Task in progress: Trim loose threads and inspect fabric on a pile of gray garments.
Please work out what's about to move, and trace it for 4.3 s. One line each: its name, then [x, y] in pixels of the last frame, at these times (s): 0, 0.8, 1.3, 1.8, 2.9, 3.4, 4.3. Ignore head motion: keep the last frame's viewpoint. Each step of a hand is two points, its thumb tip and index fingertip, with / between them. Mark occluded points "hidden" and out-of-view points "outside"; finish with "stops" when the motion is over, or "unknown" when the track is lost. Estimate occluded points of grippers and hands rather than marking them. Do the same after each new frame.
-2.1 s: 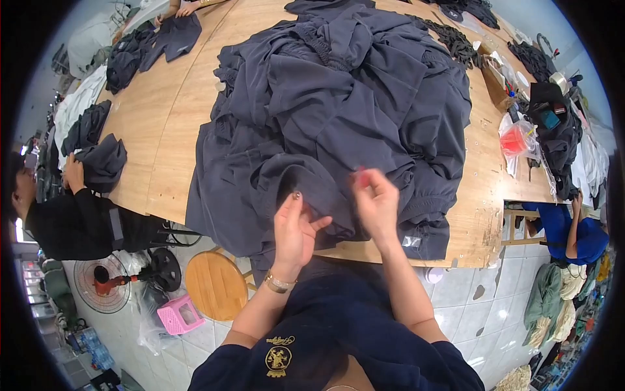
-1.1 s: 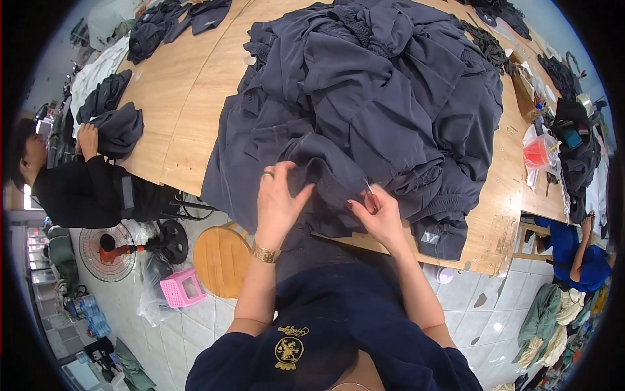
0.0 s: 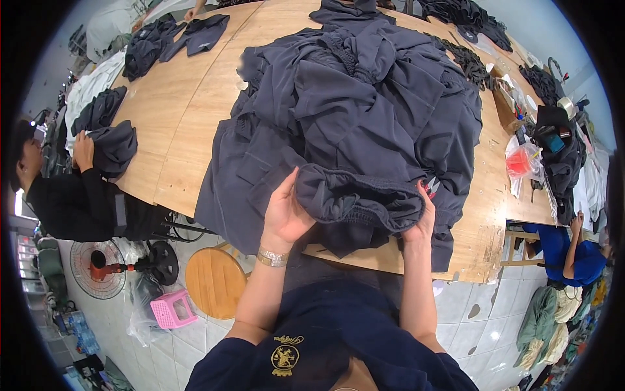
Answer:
red thread snips: [432, 188] [428, 184] [432, 164] [453, 140] [450, 190] [448, 200] [419, 199]
gray shorts: [353, 205] [340, 203] [351, 183] [347, 179] [211, 173] [243, 193] [243, 193]
gray shorts: [353, 117] [353, 117] [353, 117] [353, 117] [353, 117] [353, 117] [332, 127]
left hand: [294, 170]/[317, 168] [276, 181]/[291, 178] [259, 118]/[255, 106] [227, 138]/[250, 90] [178, 130]/[164, 92] [323, 248]/[336, 225] [298, 336]/[307, 328]
right hand: [421, 182]/[414, 182] [410, 184]/[407, 181] [426, 176]/[436, 180] [416, 171]/[432, 160] [423, 190]/[432, 198] [422, 199]/[429, 206] [404, 196]/[407, 203]

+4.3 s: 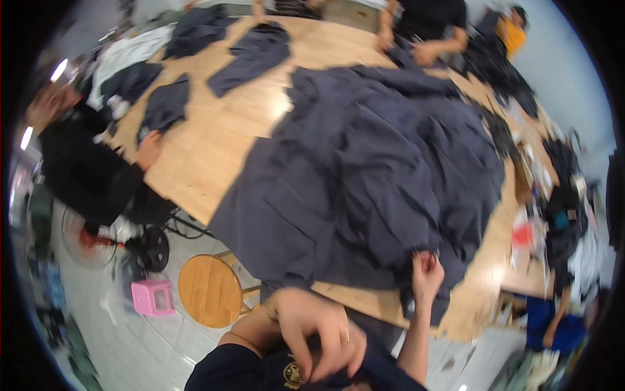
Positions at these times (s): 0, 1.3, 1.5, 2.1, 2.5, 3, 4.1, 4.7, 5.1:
red thread snips: [430, 260] [386, 267] [385, 267] [396, 266] [369, 263] [368, 263] [382, 261] [361, 289] [373, 257]
gray shorts: [386, 191] [383, 197] [381, 197] [392, 199] stops
left hand: [315, 371]/[324, 365] [329, 235]/[324, 238] [349, 260]/[353, 272] [338, 246]/[350, 251] [339, 250]/[355, 256] [337, 250]/[358, 253] [339, 249]/[358, 253] [336, 244]/[354, 246] [344, 253]/[359, 255]
right hand: [417, 254]/[418, 261] [380, 258]/[387, 264] [375, 262]/[380, 269] [380, 267]/[384, 269] [361, 268]/[379, 277] [358, 270]/[379, 278] [360, 270]/[378, 274] [355, 275]/[359, 270] [362, 257]/[369, 254]

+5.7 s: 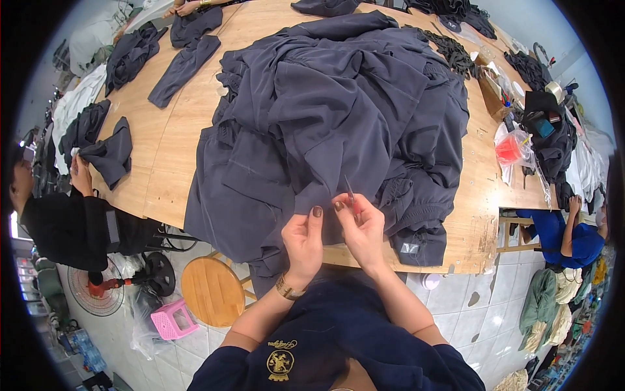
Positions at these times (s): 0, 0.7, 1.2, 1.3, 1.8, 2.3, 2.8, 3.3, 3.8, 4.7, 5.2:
red thread snips: [352, 196] [357, 198] [371, 195] [367, 197] [357, 198] [349, 205] [338, 208] [339, 210] [340, 210] [335, 212] [369, 193]
left hand: [315, 211]/[321, 202] [321, 212]/[323, 201] [317, 207]/[321, 193] [315, 206]/[321, 192] [326, 215]/[323, 203] [307, 204]/[315, 190] [304, 203]/[312, 197] [303, 207]/[309, 194] [306, 206]/[312, 194] [299, 213]/[315, 210] [319, 203]/[314, 184]
right hand: [337, 206]/[336, 204] [340, 204]/[338, 205] [346, 206]/[346, 206] [346, 206]/[344, 206] [339, 205]/[338, 207] [338, 208]/[346, 207] [333, 217]/[346, 213] [333, 219]/[346, 215] [334, 219]/[347, 214] [332, 211]/[345, 202] [351, 198]/[360, 194]

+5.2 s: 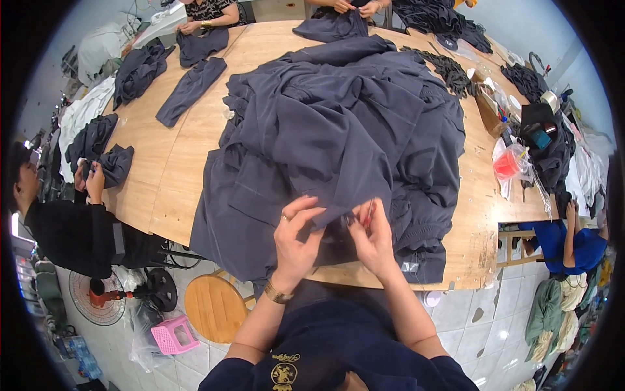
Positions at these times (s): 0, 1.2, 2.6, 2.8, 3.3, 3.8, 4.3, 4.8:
red thread snips: [369, 215] [369, 222] [353, 214] [353, 214] [350, 220] [352, 214] [372, 201] [380, 200]
left hand: [322, 225]/[317, 207] [305, 191]/[321, 197] [322, 199]/[330, 204] [324, 199]/[333, 203] [334, 203]/[341, 210] [332, 198]/[340, 210] [215, 180]/[220, 168] [338, 223]/[342, 215]
right hand: [352, 220]/[361, 217] [358, 228]/[376, 218] [351, 224]/[368, 221] [354, 226]/[370, 218] [349, 234]/[368, 222] [354, 224]/[363, 219] [352, 212]/[355, 216] [362, 203]/[363, 201]

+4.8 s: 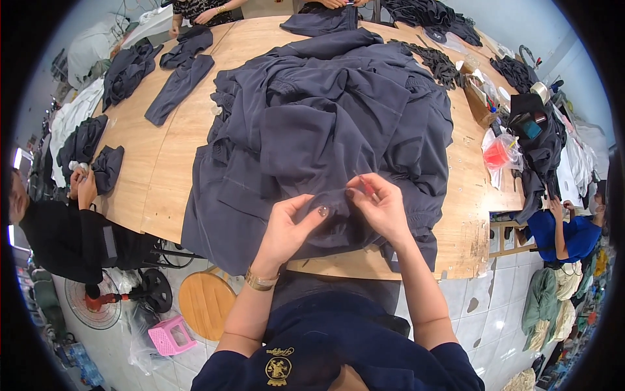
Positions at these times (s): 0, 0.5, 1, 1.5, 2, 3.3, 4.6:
red thread snips: [368, 189] [351, 211] [355, 211] [357, 211] [361, 203] [373, 179] [371, 202]
left hand: [326, 212]/[330, 204] [319, 201]/[330, 200] [320, 204]/[327, 204] [320, 202]/[318, 212] [321, 203]/[319, 215] [334, 204]/[334, 201] [315, 196]/[316, 200]
right hand: [350, 192]/[351, 190] [342, 222]/[360, 222] [347, 220]/[367, 222] [350, 221]/[369, 220] [355, 215]/[371, 210] [351, 192]/[363, 192] [361, 212]/[378, 214]

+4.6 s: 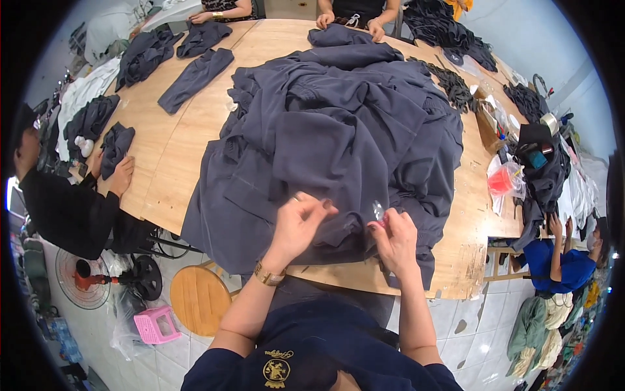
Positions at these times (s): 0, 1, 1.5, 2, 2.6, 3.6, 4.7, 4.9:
red thread snips: [378, 216] [413, 187] [429, 206] [380, 192] [375, 186] [356, 225] [368, 224] [360, 229]
left hand: [323, 204]/[323, 208] [337, 224]/[336, 205] [334, 213]/[325, 190] [324, 223]/[332, 216] [309, 221]/[315, 223] [313, 213]/[325, 206] [320, 216]/[329, 205] [321, 217]/[326, 206]
right hand: [367, 225]/[383, 228] [375, 203]/[397, 201] [397, 213]/[417, 213] [366, 202]/[386, 193] [361, 196]/[373, 192] [343, 233]/[363, 229] [346, 228]/[366, 225] [332, 237]/[358, 224]

